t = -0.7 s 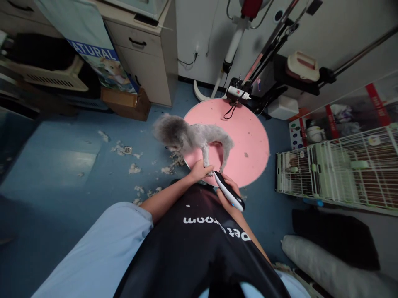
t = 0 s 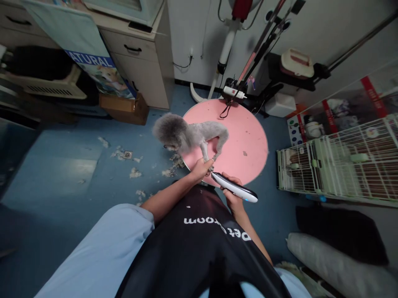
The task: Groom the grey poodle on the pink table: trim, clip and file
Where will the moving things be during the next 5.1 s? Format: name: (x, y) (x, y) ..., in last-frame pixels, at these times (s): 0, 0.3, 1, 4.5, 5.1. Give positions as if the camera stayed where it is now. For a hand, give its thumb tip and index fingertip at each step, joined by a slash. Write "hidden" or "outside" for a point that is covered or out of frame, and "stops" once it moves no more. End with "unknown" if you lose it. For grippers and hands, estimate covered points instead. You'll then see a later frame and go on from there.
black and white electric clipper: (235, 188) (234, 187) (218, 196) (243, 191) (239, 185)
grey poodle: (192, 135) (189, 134) (187, 131) (237, 157) (240, 154)
left hand: (215, 159)/(211, 164) (214, 158)/(209, 163) (210, 156)/(208, 161) (227, 166)/(220, 170) (235, 168)/(226, 172)
right hand: (224, 188)/(230, 180) (222, 188)/(228, 179) (214, 192)/(216, 185) (236, 188)/(234, 193) (228, 186)/(229, 188)

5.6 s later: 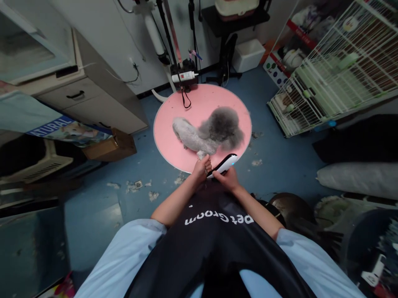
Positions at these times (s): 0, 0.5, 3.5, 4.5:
black and white electric clipper: (224, 165) (233, 160) (242, 158) (244, 157)
left hand: (211, 153)/(207, 161) (212, 152)/(212, 160) (227, 159)/(223, 160) (223, 156)/(220, 158)
right hand: (214, 172)/(218, 174) (226, 167)/(229, 169) (237, 161)/(238, 165) (240, 159)/(238, 160)

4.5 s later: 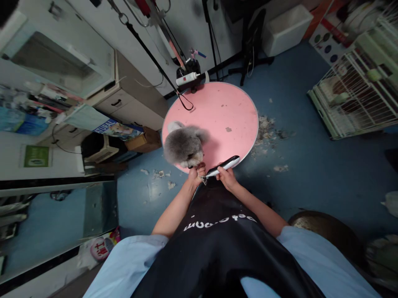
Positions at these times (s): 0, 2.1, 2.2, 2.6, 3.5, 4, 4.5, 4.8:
black and white electric clipper: (223, 167) (175, 152) (177, 153) (174, 148) (168, 155) (177, 155) stops
grey poodle: (185, 144) (187, 133) (187, 132) (187, 131) (195, 131) (197, 131) (199, 132) (198, 137)
left hand: (202, 163)/(198, 165) (168, 133)/(166, 134) (169, 133)/(165, 134) (168, 133)/(162, 134) (170, 137)/(165, 137) (171, 137)/(166, 138) (173, 139)/(166, 140) (174, 141)/(168, 142)
right hand: (217, 168)/(217, 169) (169, 149)/(176, 153) (171, 150)/(178, 154) (169, 145)/(173, 147) (161, 151)/(169, 150) (172, 150)/(174, 153) (176, 150)/(176, 155) (172, 150)/(173, 155)

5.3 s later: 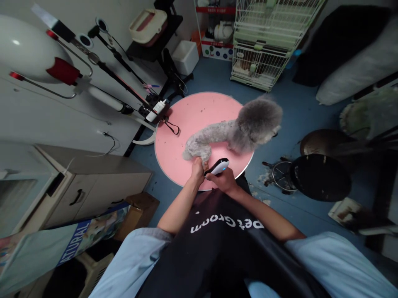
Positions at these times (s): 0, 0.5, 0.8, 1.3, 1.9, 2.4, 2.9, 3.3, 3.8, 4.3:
black and white electric clipper: (217, 168) (218, 176) (211, 182) (222, 187) (187, 192) (186, 196) (184, 201) (194, 194) (183, 197) (183, 197)
grey poodle: (229, 133) (232, 141) (234, 139) (230, 137) (219, 141) (218, 141) (218, 141) (220, 141) stops
left hand: (205, 159)/(203, 160) (209, 158)/(208, 159) (210, 154)/(216, 156) (212, 151)/(208, 160) (211, 155)/(206, 164) (212, 155)/(206, 162) (212, 154)/(207, 162) (211, 155)/(205, 161) (212, 155)/(207, 161) (215, 153)/(210, 161)
right hand: (206, 175)/(211, 176) (212, 186)/(213, 181) (210, 190)/(209, 184) (220, 185)/(219, 182) (186, 188)/(190, 181) (184, 191)/(188, 185) (183, 193)/(187, 188) (187, 190)/(194, 186) (184, 192)/(187, 186) (187, 192)/(187, 184)

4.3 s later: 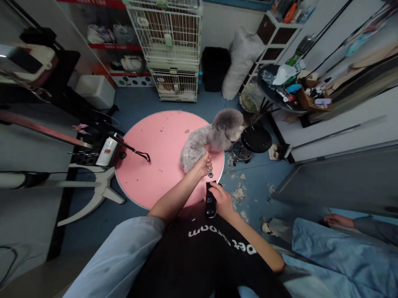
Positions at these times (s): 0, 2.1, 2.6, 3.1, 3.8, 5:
black and white electric clipper: (211, 199) (250, 100) (210, 91) (186, 81) (183, 90) (192, 89)
grey poodle: (210, 138) (206, 118) (205, 116) (208, 118) (210, 122) (211, 131)
left hand: (208, 149)/(209, 157) (178, 100)/(187, 102) (196, 98)/(197, 99) (185, 107)/(188, 104) (191, 110)/(194, 105) (190, 114)/(191, 112)
right hand: (210, 193)/(206, 187) (247, 102)/(245, 102) (210, 94)/(208, 95) (187, 81)/(186, 85) (188, 91)/(189, 92) (199, 89)/(193, 91)

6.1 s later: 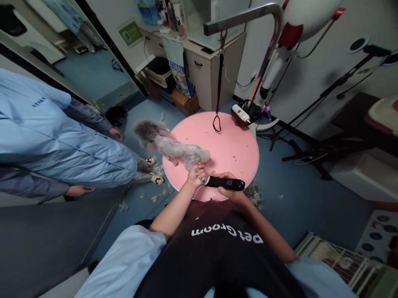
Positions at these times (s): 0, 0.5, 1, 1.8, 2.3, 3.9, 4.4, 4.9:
black and white electric clipper: (225, 183) (224, 179) (222, 173) (219, 176) (223, 180) (226, 188) (225, 187) (228, 185)
grey poodle: (172, 147) (167, 148) (164, 151) (162, 154) (167, 152) (166, 153) (155, 152) (153, 151)
left hand: (202, 166)/(199, 165) (200, 166)/(197, 165) (199, 168)/(196, 167) (199, 170)/(196, 169) (201, 168)/(198, 166) (200, 173)/(198, 174) (197, 172)/(195, 174) (197, 170)/(195, 172)
right hand: (218, 189)/(219, 179) (218, 185)/(218, 177) (218, 173)/(218, 173) (217, 173)/(217, 177) (218, 181)/(220, 179) (225, 184)/(223, 188) (223, 181)/(222, 187) (221, 183)/(223, 184)

